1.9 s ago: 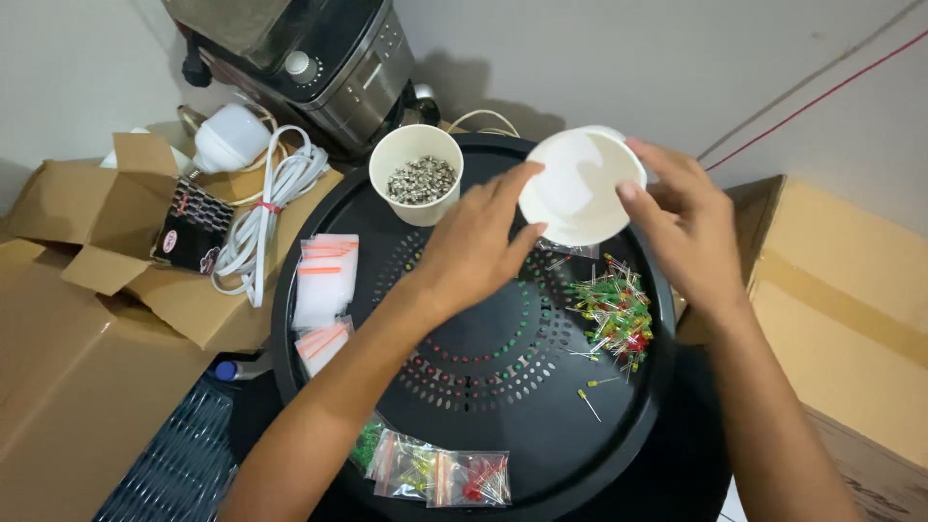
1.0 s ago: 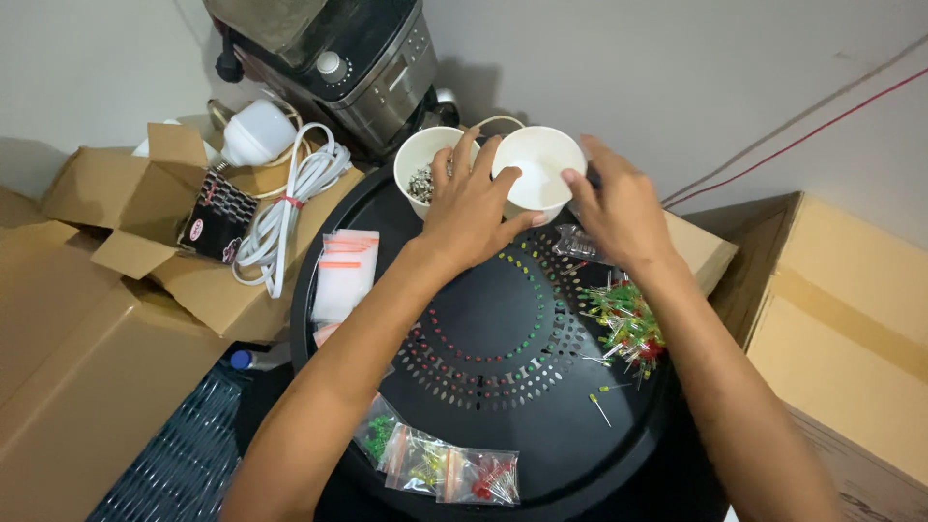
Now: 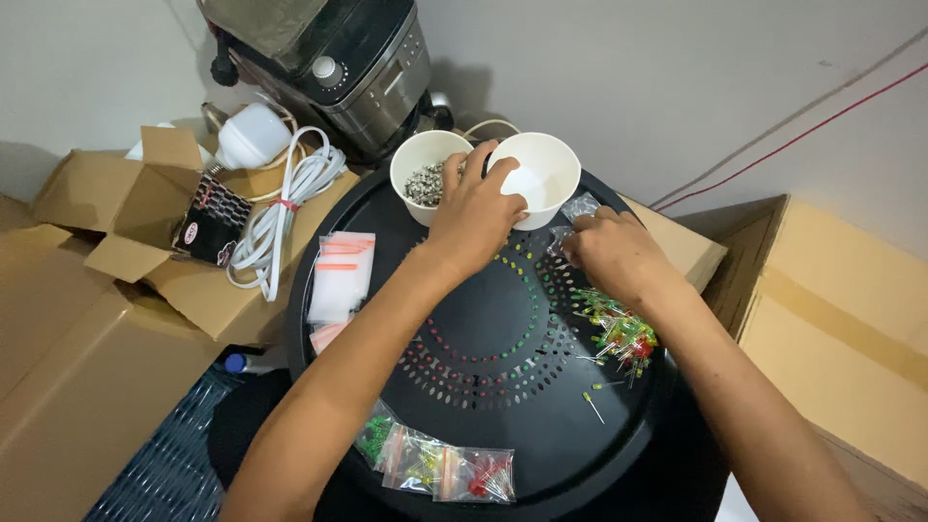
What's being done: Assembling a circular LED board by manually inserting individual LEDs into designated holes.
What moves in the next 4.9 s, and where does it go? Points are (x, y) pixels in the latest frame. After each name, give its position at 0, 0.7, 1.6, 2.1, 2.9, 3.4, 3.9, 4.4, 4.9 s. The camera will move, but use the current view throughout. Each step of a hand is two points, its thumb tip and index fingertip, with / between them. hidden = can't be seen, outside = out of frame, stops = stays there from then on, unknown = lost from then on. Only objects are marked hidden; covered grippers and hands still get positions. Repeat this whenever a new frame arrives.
left hand: (528, 211)/(517, 212) (522, 218)/(517, 214) (522, 246)/(531, 222) (513, 248)/(519, 228) (529, 257)/(536, 239) (515, 250)/(522, 234) stops
right hand: (575, 261)/(579, 263) (571, 259)/(579, 256) (590, 274)/(590, 268) (583, 296)/(592, 291) (562, 254)/(552, 244) (543, 251)/(541, 249) stops

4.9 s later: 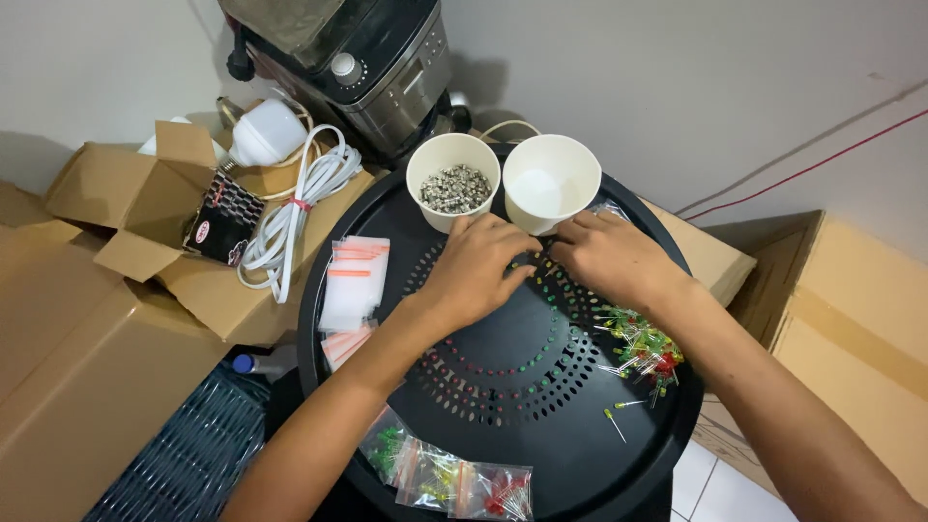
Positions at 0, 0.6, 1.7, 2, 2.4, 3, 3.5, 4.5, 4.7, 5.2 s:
left hand: (530, 266)/(538, 247) (535, 271)/(542, 250) (545, 275)/(549, 257) (544, 273)/(548, 256) (543, 272)/(547, 253) (544, 273)/(546, 254) (543, 273)/(548, 258) (594, 299)/(599, 293) (628, 294)/(623, 289) (628, 289)/(634, 295)
right hand: (565, 262)/(564, 257) (591, 273)/(593, 272) (578, 267)/(581, 275) (602, 285)/(600, 288) (596, 309)/(600, 301) (585, 274)/(574, 254) (591, 276)/(582, 267) (659, 282)/(644, 281) stops

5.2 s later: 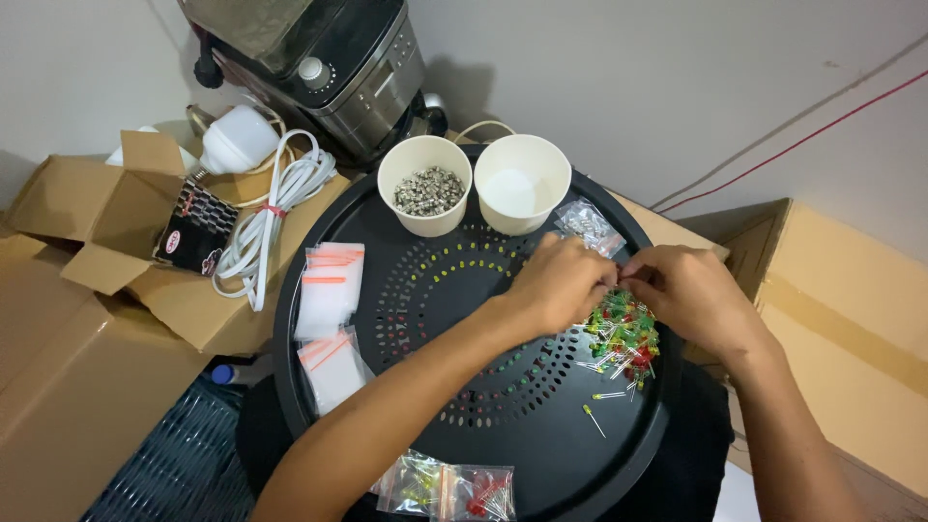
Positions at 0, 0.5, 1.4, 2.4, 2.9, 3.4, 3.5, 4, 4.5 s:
left hand: (605, 285)/(611, 291) (557, 275)/(557, 276) (542, 278)/(545, 289) (561, 283)/(563, 295) (552, 272)/(563, 275) (544, 279)/(566, 292) (546, 286)/(566, 294) (562, 280)/(562, 287) (554, 284)/(560, 284)
right hand: (632, 283)/(624, 279) (609, 289)/(599, 276) (616, 295)/(607, 286) (619, 306)/(618, 307) (620, 303)/(623, 307) (618, 298)/(612, 293) (612, 297)/(607, 289) (586, 316)/(573, 305) (571, 315)/(565, 314)

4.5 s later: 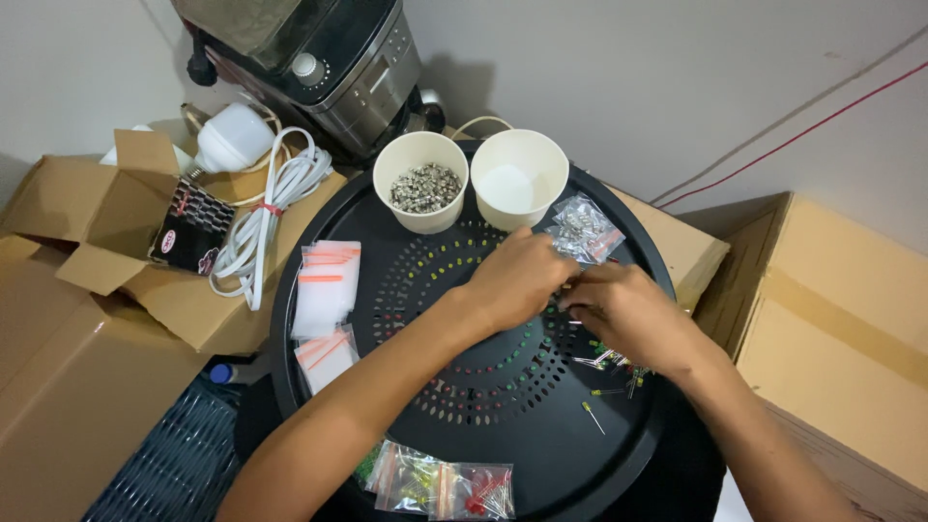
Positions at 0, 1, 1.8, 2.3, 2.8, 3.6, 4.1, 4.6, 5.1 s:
small green LED: hidden hidden hidden hidden (612, 320) (572, 324) (562, 326) hidden hidden
small green LED: hidden hidden hidden hidden hidden hidden hidden (563, 306) (555, 329)
left hand: (552, 280)/(559, 280) (603, 346)/(581, 336) (591, 316)/(576, 324) (605, 314)/(600, 307) (569, 298)/(569, 299) (550, 287)/(530, 298) (551, 288)/(532, 297) (565, 309)/(545, 309) (548, 318)/(539, 313)
right hand: (569, 311)/(564, 310) (646, 302)/(630, 303) (626, 327)/(613, 324) (611, 323)/(602, 291) (616, 324)/(624, 317) (589, 326)/(583, 330) (580, 327)/(576, 339) (576, 317)/(572, 306) (570, 342)/(559, 332)

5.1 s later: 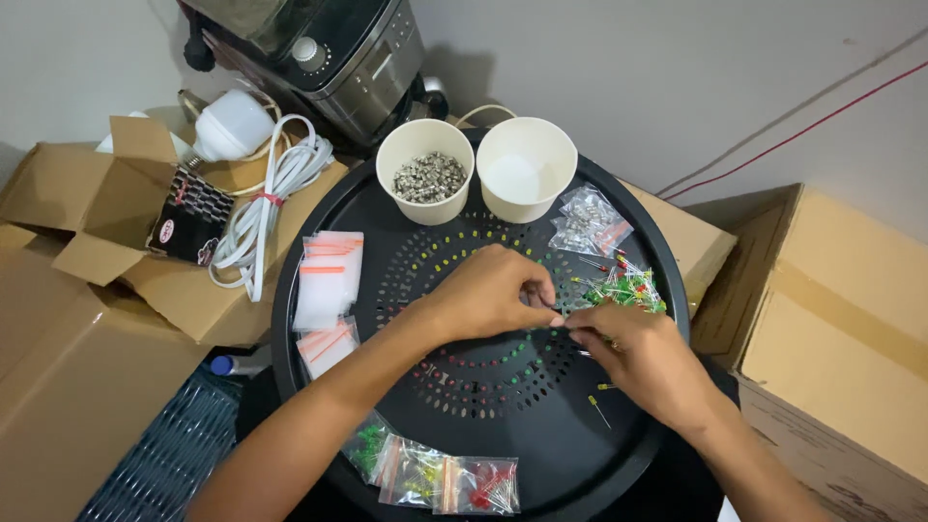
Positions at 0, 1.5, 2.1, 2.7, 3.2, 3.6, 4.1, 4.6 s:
left hand: (557, 312)/(546, 306) (563, 322)/(559, 316) (560, 318)/(555, 314) (511, 392)/(513, 371) (513, 411)/(516, 385) (519, 410)/(521, 383) (536, 394)/(541, 375) (602, 325)/(599, 314)
right hand: (578, 337)/(566, 327) (629, 344)/(619, 333) (597, 344)/(604, 337) (570, 376)/(568, 370) (579, 377)/(575, 367) (577, 371)/(573, 358) (641, 338)/(626, 329) (647, 329)/(638, 314)

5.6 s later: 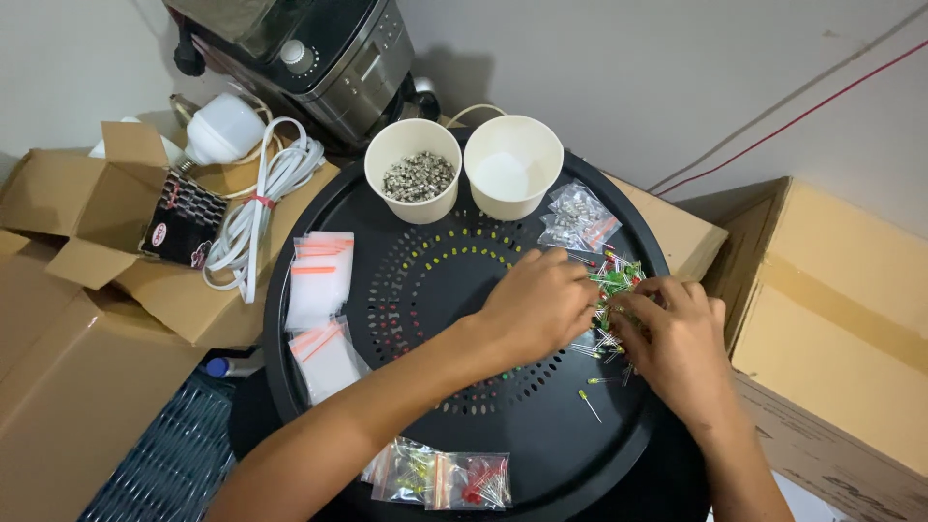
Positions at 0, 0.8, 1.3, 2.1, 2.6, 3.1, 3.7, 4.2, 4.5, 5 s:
left hand: (595, 308)/(578, 310) (524, 353)/(514, 350) (522, 358)/(514, 363) (546, 351)/(539, 350) (540, 337)/(542, 334) (539, 333)/(539, 330) (538, 342)/(530, 334) (529, 314)/(529, 320) (540, 299)/(531, 301) (511, 288)/(507, 284)
right hand: (615, 323)/(615, 307) (614, 319)/(616, 305) (605, 356)/(602, 346) (603, 366)/(609, 352) (601, 359)/(601, 348) (609, 357)/(611, 345) (545, 393)/(557, 393) (610, 311)/(600, 306) (595, 298)/(597, 288) (590, 285)/(594, 282)

